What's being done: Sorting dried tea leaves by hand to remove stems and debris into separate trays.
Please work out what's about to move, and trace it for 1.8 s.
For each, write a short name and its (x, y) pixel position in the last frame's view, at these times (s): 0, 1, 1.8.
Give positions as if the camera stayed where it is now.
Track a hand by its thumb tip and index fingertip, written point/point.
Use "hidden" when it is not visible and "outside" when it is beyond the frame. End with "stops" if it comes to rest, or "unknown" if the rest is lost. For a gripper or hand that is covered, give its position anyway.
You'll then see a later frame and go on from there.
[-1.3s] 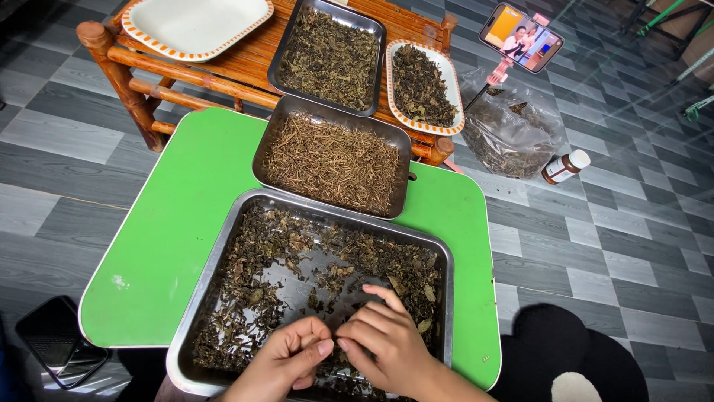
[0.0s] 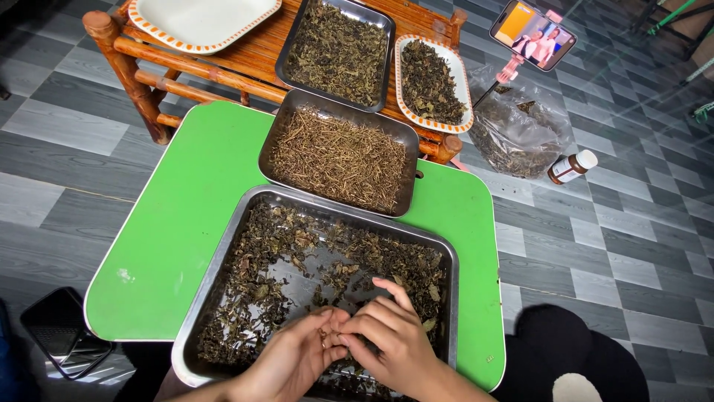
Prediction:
left hand: (330, 316)/(347, 317) (317, 309)/(311, 336) (317, 307)/(311, 335)
right hand: (340, 331)/(342, 332) (382, 334)/(380, 326) (372, 337)/(372, 336)

